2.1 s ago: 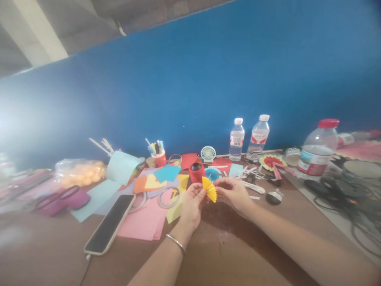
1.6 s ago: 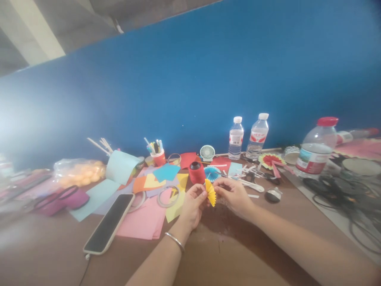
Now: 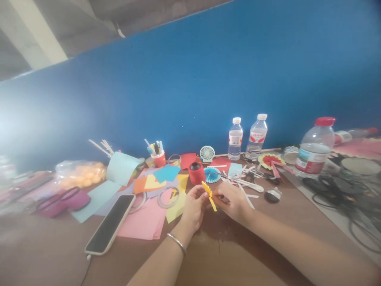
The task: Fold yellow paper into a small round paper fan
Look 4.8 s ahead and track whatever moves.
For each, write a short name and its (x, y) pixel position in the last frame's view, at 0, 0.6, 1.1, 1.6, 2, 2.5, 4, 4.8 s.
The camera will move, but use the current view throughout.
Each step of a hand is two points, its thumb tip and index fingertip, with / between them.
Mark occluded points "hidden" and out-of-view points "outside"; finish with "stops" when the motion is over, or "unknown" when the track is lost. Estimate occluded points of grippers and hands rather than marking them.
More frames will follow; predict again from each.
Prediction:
yellow pleated paper fan: (210, 195) (209, 195) (213, 196) (212, 194) (212, 196) (213, 195) (214, 196) (207, 187)
right hand: (214, 197)/(213, 198) (216, 198)/(215, 201) (214, 196)/(214, 197) (216, 196)/(216, 197) (217, 197)/(217, 198) (213, 195)/(216, 194) (213, 198)/(214, 198) (212, 191)/(211, 190)

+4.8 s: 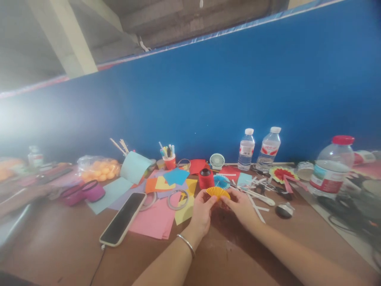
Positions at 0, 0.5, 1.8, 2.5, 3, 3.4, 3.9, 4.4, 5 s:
left hand: (216, 196)/(215, 192) (226, 206)/(226, 203) (215, 199)/(219, 198) (219, 199)/(220, 199) (219, 196)/(221, 196) (211, 193)/(210, 191) (208, 191)/(206, 190) (219, 198)/(218, 194) (216, 196)/(215, 194)
right hand: (222, 197)/(221, 196) (223, 202)/(224, 198) (224, 202)/(221, 194) (225, 196)/(223, 198) (223, 191)/(222, 194) (225, 192)/(223, 196) (227, 190)/(227, 195) (223, 196)/(220, 196) (223, 195)/(222, 192)

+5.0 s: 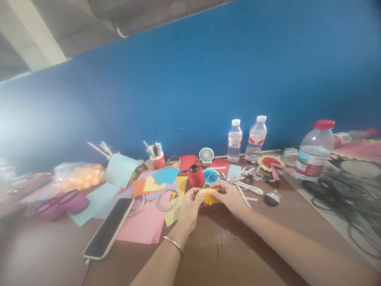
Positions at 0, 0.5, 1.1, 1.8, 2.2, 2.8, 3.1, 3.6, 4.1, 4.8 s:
yellow pleated paper fan: (207, 196) (208, 195) (209, 181) (217, 185) (222, 187) stops
left hand: (205, 194)/(204, 192) (203, 192)/(202, 190) (187, 188)/(189, 186) (186, 189)/(188, 187) (189, 189)/(191, 187) (191, 191)/(193, 189) (188, 191)/(191, 187) (211, 205)/(215, 198) (184, 187)/(180, 187) (181, 184)/(183, 179)
right hand: (211, 192)/(211, 188) (213, 189)/(212, 185) (220, 181)/(220, 178) (213, 208)/(208, 204) unknown

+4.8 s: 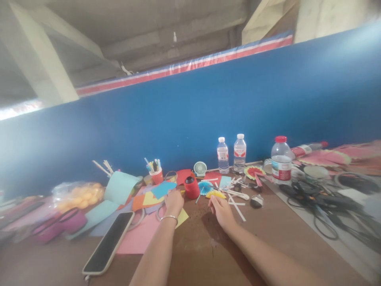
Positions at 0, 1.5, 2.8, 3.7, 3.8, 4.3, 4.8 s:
yellow square paper sheet: (181, 193) (205, 208) (205, 209) (204, 206) (204, 209) stops
left hand: (179, 196)/(181, 192) (198, 201)/(199, 200) (196, 204)/(198, 204) (193, 205)/(194, 201) (190, 203)/(194, 202) (199, 212)/(199, 208) (199, 210)/(199, 204)
right hand: (212, 196)/(210, 208) (212, 197)/(209, 197) (212, 197)/(212, 198) (212, 203)/(210, 197) (213, 203)/(211, 202) (214, 203)/(207, 203) (209, 207)/(208, 205)

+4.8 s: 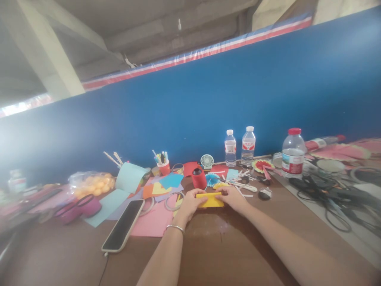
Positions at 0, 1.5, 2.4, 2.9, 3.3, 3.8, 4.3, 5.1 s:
left hand: (207, 198)/(207, 193) (203, 195)/(202, 190) (203, 193)/(205, 186) (207, 195)/(210, 190) stops
right hand: (217, 196)/(215, 194) (216, 195)/(217, 196) (215, 196)/(213, 198) (218, 190)/(216, 190) (219, 188)/(217, 186) stops

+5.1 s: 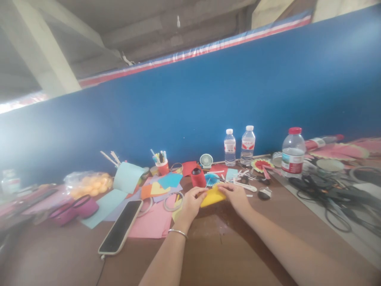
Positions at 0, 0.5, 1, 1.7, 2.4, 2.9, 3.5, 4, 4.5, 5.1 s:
yellow square paper sheet: (213, 196) (213, 192) (214, 192) (213, 195) (209, 195) (212, 211) stops
left hand: (206, 194)/(208, 191) (202, 191)/(201, 186) (201, 191)/(201, 189) (199, 195)/(199, 192) (197, 194)/(199, 193) (201, 217)/(205, 219) (201, 214)/(203, 219) (204, 212)/(212, 216) (204, 210)/(213, 213) (202, 210)/(213, 212)
right hand: (219, 188)/(217, 187) (222, 185)/(221, 184) (223, 185)/(221, 184) (221, 189)/(218, 188) (220, 191)/(219, 191) (224, 216)/(224, 218) (229, 212)/(221, 215) (223, 210)/(219, 212) (226, 211)/(218, 208) (229, 211)/(210, 202)

